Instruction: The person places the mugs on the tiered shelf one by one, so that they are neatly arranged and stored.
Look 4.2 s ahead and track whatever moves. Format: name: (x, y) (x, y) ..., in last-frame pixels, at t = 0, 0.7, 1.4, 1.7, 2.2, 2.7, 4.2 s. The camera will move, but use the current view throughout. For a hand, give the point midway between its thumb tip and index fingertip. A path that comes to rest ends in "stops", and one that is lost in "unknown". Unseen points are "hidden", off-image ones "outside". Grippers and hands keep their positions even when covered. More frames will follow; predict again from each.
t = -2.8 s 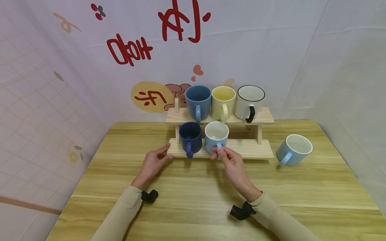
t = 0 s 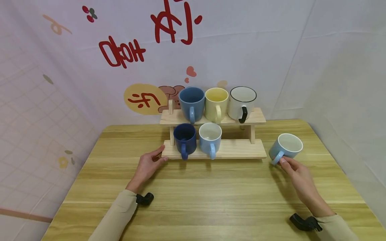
light blue mug with white interior: (286, 148) (289, 149) (288, 145) (281, 145) (269, 145) (256, 146) (238, 140)
right hand: (282, 160) (285, 161) (287, 163) (281, 163) (271, 165) (259, 165) (241, 155)

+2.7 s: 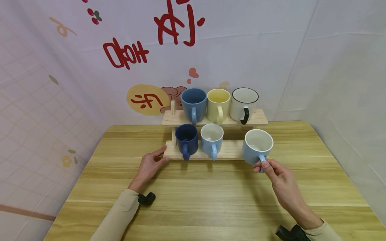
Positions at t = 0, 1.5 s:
light blue mug with white interior: (258, 147) (239, 141)
right hand: (260, 166) (243, 156)

